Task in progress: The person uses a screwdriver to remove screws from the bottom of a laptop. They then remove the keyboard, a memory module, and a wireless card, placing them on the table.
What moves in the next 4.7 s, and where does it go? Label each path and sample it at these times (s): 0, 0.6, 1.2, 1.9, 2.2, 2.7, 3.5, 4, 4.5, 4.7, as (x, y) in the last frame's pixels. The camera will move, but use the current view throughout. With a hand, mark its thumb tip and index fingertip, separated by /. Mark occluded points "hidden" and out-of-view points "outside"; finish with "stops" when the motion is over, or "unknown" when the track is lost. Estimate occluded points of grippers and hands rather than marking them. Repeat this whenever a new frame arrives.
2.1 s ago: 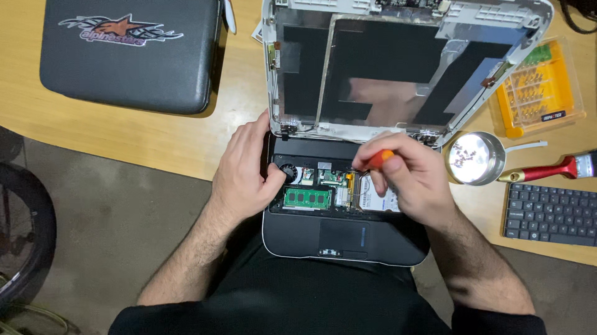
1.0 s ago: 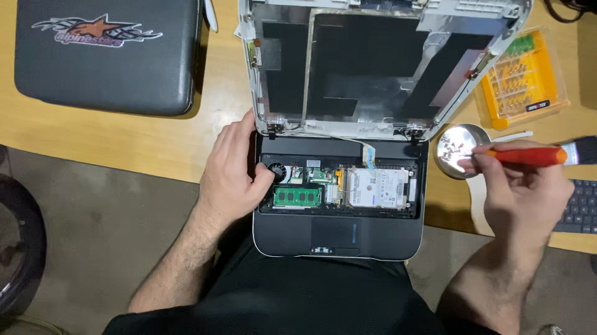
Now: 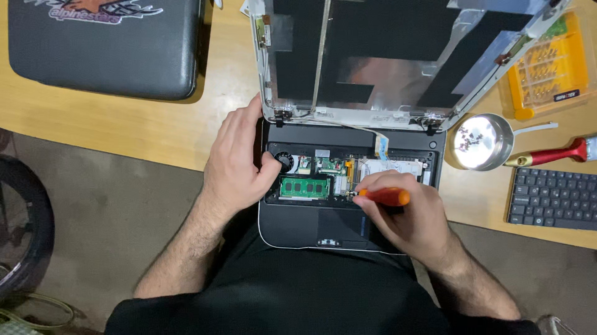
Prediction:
red and orange screwdriver: (382, 196) (382, 196) (377, 198) (373, 195) (373, 195) (371, 205) (368, 217) (371, 205) (372, 200) (368, 198)
right hand: (359, 202)/(367, 185) (358, 200)/(369, 186) (355, 203)/(363, 182) (358, 201)/(370, 174) (368, 203)/(376, 174) (370, 221)/(382, 205) (364, 229)/(368, 212) (373, 207)/(352, 198) (385, 204)/(368, 181) (381, 201)/(358, 191)

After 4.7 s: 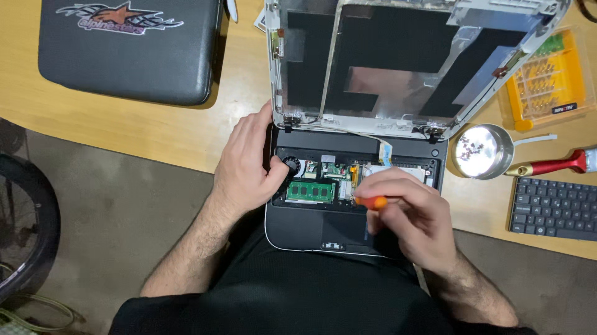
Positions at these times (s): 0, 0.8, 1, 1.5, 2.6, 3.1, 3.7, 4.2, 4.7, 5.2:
red and orange screwdriver: (371, 202) (391, 191) (421, 189) (559, 177) (557, 180) (504, 176) (473, 216) (465, 215) (465, 217) (453, 221)
right hand: (383, 205)/(361, 195) (400, 197)/(381, 161) (451, 193)/(412, 166) (511, 163)/(563, 164) (529, 154)/(546, 168) (469, 178)/(556, 159) (441, 213)/(513, 210) (441, 208)/(503, 212) (437, 211)/(497, 214) (459, 232)/(459, 211)

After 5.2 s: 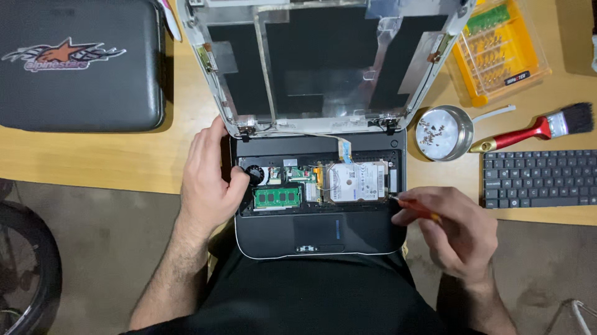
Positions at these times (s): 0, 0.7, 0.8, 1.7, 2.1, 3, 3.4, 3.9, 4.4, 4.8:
red and orange screwdriver: (416, 208) (427, 203) (431, 207) (428, 199) (430, 198) (497, 171) (494, 161) (442, 167) (438, 165) (434, 163)
right hand: (424, 218)/(420, 198) (451, 210)/(423, 187) (446, 220)/(450, 195) (457, 203)/(417, 179) (457, 205)/(420, 181) (465, 157)/(492, 144) (472, 147)/(452, 155) (414, 164)/(443, 145) (405, 157)/(431, 152) (403, 156)/(435, 147)

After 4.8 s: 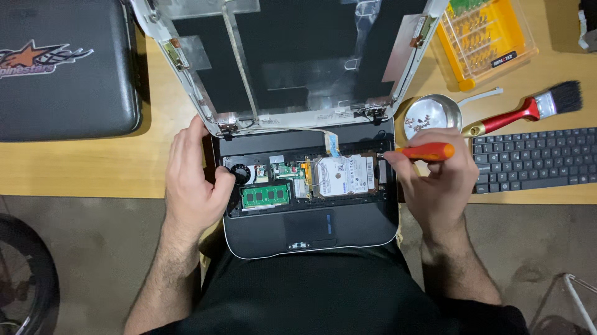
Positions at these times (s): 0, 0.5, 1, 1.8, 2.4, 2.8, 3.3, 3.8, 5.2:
red and orange screwdriver: (422, 152) (410, 146) (408, 153) (408, 147) (407, 157) (408, 146) (411, 151) (406, 140) (418, 153)
right hand: (390, 146)/(422, 135) (394, 148)/(434, 118) (418, 156)/(421, 147) (421, 146)/(434, 125) (407, 161)/(407, 148) (423, 144)/(412, 127) (417, 155)/(419, 126) (400, 146)/(397, 125) (406, 148)/(455, 136)

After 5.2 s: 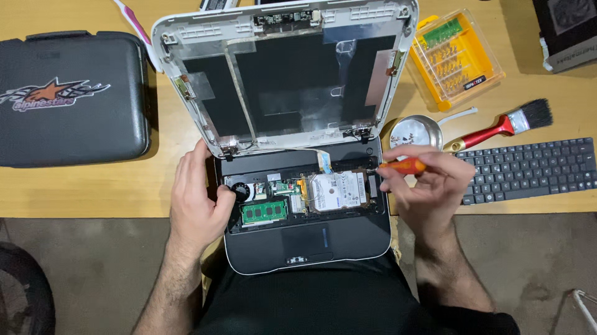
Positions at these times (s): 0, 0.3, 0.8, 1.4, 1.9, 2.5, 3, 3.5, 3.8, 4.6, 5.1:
red and orange screwdriver: (400, 167) (399, 162) (399, 164) (425, 155) (464, 155) (473, 158) (447, 179) (424, 192) (411, 187) (408, 215) (399, 215)
right hand: (390, 163)/(430, 150) (398, 164)/(420, 141) (398, 166)/(411, 144) (422, 151)/(459, 122) (466, 146)/(507, 127) (438, 140)/(444, 140) (400, 182)/(471, 159) (430, 187)/(436, 174) (397, 188)/(418, 169) (387, 216)/(421, 199) (412, 220)/(401, 209)

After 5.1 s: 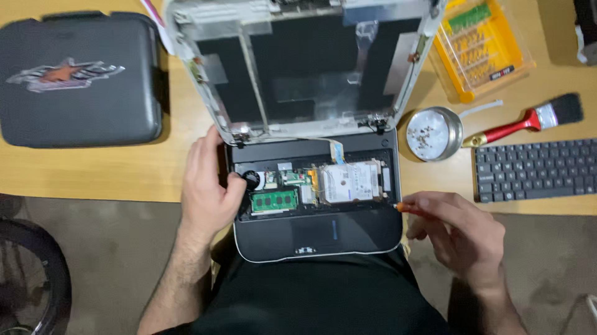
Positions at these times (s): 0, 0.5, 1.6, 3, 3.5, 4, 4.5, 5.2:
red and orange screwdriver: (415, 210) (420, 210) (421, 209) (424, 207) (422, 201) (463, 196) (481, 168) (478, 180)
right hand: (429, 216)/(418, 204) (438, 220)/(435, 211) (445, 214)/(441, 198) (454, 210)/(423, 191) (442, 207)/(418, 191) (512, 206)/(476, 187) (448, 152)/(444, 154) (446, 169)/(461, 158)

